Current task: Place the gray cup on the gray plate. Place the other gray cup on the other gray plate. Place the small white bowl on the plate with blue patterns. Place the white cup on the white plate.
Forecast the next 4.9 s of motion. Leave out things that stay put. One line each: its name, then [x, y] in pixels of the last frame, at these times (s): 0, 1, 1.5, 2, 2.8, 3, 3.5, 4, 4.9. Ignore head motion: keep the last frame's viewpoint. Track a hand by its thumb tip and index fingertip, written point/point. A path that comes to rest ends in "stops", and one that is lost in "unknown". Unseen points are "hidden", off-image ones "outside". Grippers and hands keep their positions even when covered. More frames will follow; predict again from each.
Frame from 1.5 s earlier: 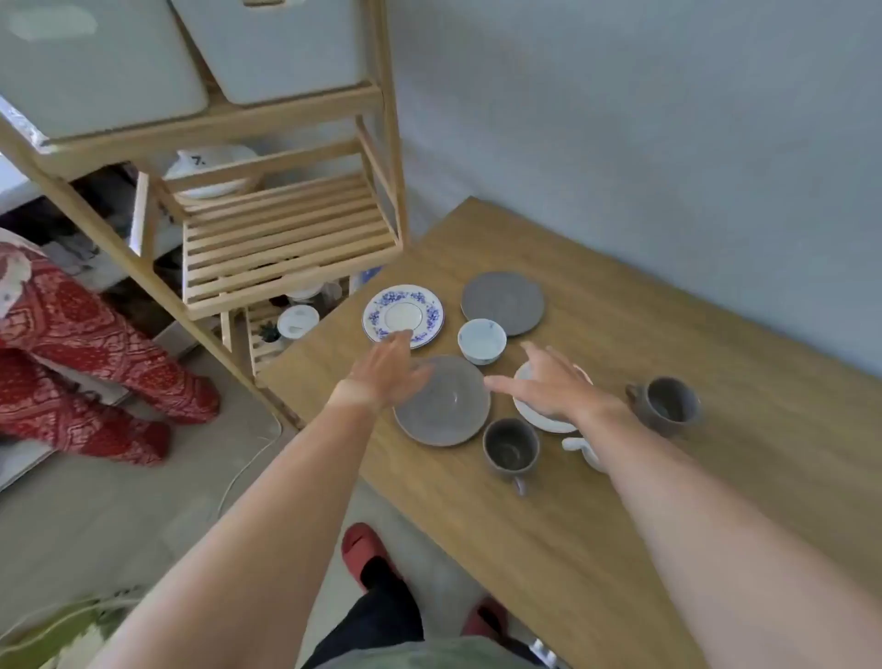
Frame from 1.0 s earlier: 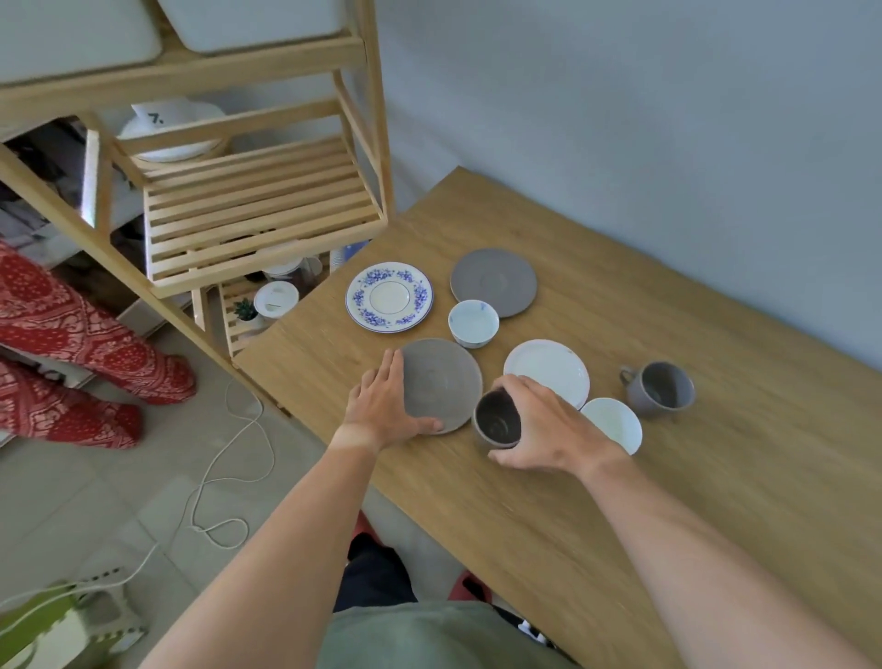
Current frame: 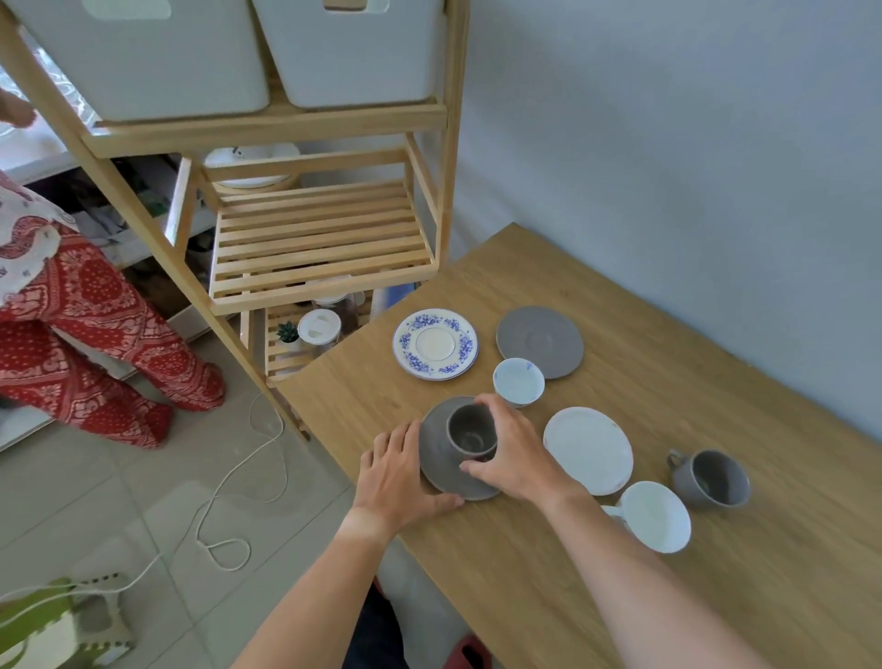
gray cup: [712, 480] [704, 473] [616, 358] [546, 327] stops
small white bowl: [518, 381] [518, 381] [518, 381] [518, 381] [515, 382] [510, 379] [439, 346] stops
plate with blue patterns: [436, 343] [436, 343] [436, 343] [436, 343] [436, 343] [436, 343] [430, 363] stops
left hand: [466, 496]/[417, 418] [602, 482]/[582, 426] [510, 345]/[529, 315] [497, 360]/[504, 329] [439, 369]/[411, 321] [439, 371]/[399, 320] [440, 389]/[409, 326] [421, 378]/[410, 325] [573, 484]/[567, 432]
right hand: [460, 465]/[470, 403] [671, 483]/[721, 459] [587, 375]/[622, 342] [537, 350]/[555, 308] [493, 390]/[528, 365] [489, 398]/[514, 358] [424, 366]/[441, 327] [432, 372]/[458, 322] [619, 554]/[642, 491]

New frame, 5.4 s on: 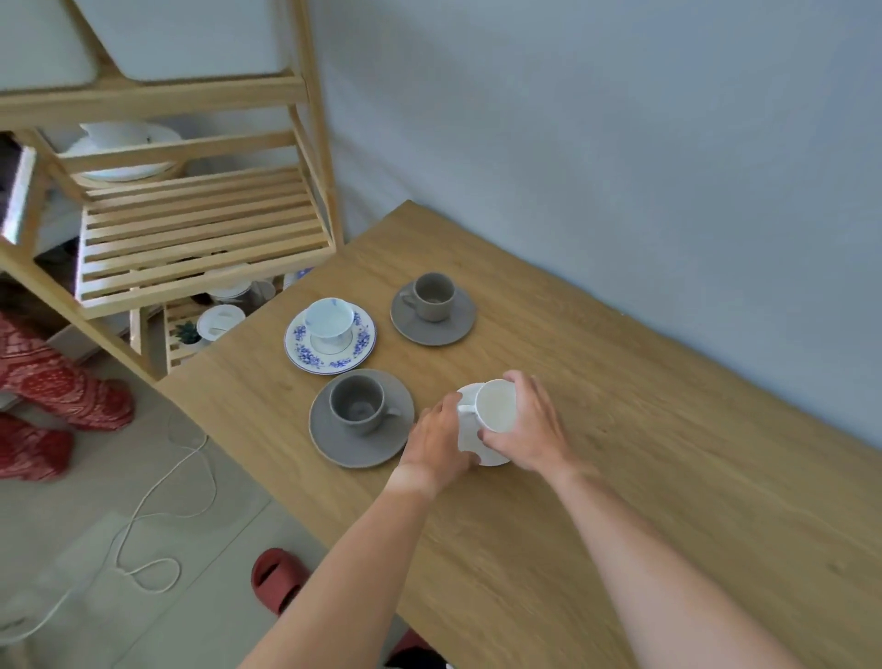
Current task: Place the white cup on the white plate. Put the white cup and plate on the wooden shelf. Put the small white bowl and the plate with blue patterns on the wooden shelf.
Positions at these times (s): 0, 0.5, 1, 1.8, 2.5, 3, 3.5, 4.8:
small white bowl: [329, 323] [329, 323] [329, 323] [329, 323] hidden hidden hidden [312, 313]
white cup: [498, 407] [489, 415] [504, 419] [280, 224] [160, 214] [152, 205] [148, 211] [148, 211]
white plate: [482, 426] [480, 431] [492, 433] [279, 246] [159, 230] stops
left hand: [476, 459]/[456, 396] [478, 460]/[450, 410] [477, 446]/[465, 416] [260, 257]/[268, 248] [153, 237]/[157, 231] [148, 231]/[147, 228] [142, 248]/[135, 244] [291, 334]/[286, 325]
right hand: [481, 434]/[507, 377] [468, 448]/[504, 387] [480, 451]/[511, 418] [263, 260]/[298, 231] [142, 231]/[180, 218] [143, 229]/[178, 209] [215, 233]/[230, 207] [305, 333]/[307, 289]

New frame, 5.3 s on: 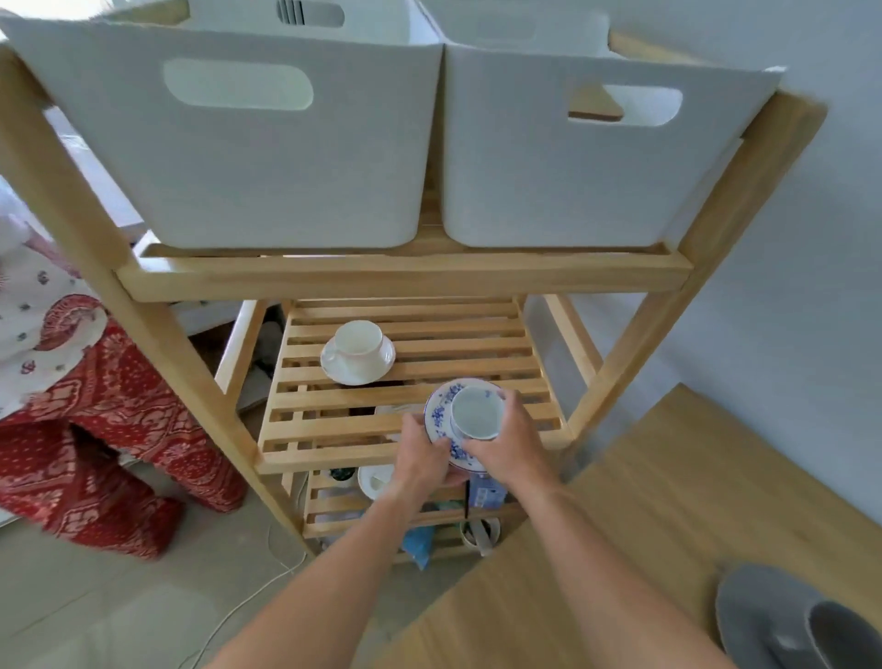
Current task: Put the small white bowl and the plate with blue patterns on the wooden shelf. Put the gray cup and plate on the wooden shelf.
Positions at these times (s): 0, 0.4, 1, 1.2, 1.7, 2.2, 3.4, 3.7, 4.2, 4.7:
gray cup: outside outside outside outside outside outside [368, 417] [358, 402] [364, 404] [368, 387]
small white bowl: [477, 414] [456, 355] [458, 347] stops
plate with blue patterns: [467, 423] [449, 367] [456, 357] stops
gray plate: outside outside outside outside outside outside [366, 447] [357, 435] [362, 429] [365, 410]
left hand: [443, 439]/[435, 422] [435, 379]/[424, 372] [436, 408]/[415, 388] [470, 456]/[453, 434] outside outside [334, 453]/[322, 452] [332, 439]/[314, 441] [339, 432]/[321, 428] [341, 413]/[321, 411]
right hand: [458, 441]/[490, 397] [439, 378]/[466, 346] [480, 398]/[508, 359] [538, 447]/[556, 415] outside outside [349, 449]/[376, 390] [341, 431]/[365, 377] [347, 430]/[376, 377] [352, 414]/[383, 360]

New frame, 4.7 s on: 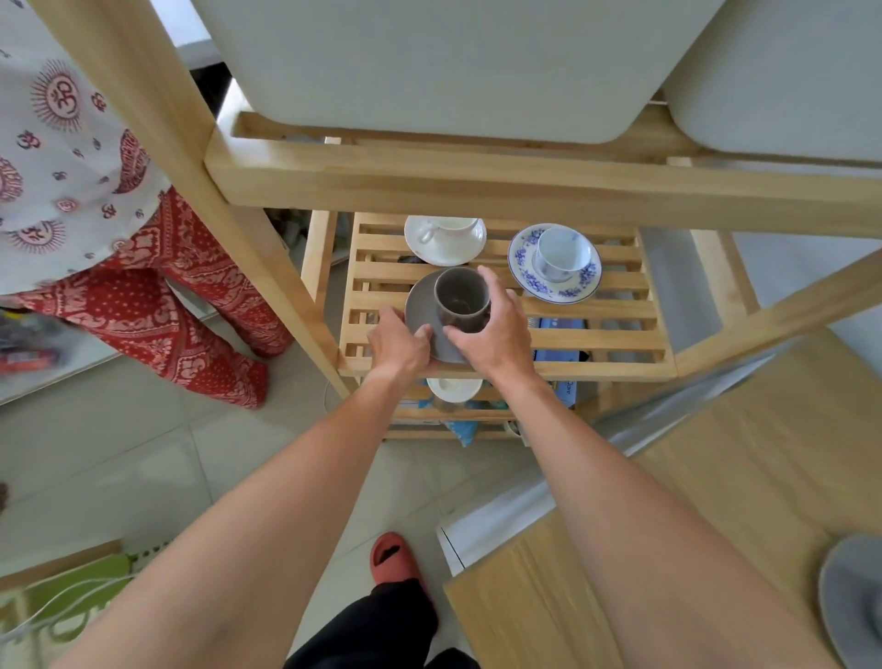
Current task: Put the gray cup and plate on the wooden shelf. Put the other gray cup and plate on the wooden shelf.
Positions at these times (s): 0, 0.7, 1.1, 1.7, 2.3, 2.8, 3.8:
gray cup: outside outside outside outside [834, 505] [627, 347] [610, 306]
gray plate: [854, 604] [854, 604] [854, 604] [846, 591] [743, 484] [586, 363] [577, 327]
left hand: [427, 321]/[404, 316] [527, 426]/[512, 418] [762, 560]/[745, 516] [850, 620]/[828, 589] [742, 502]/[725, 483] [572, 379]/[561, 362] [562, 337]/[537, 324]
right hand: [443, 328]/[480, 267] [595, 451]/[645, 397] outside outside [785, 529]/[856, 483] [595, 373]/[637, 322] [583, 333]/[622, 286]

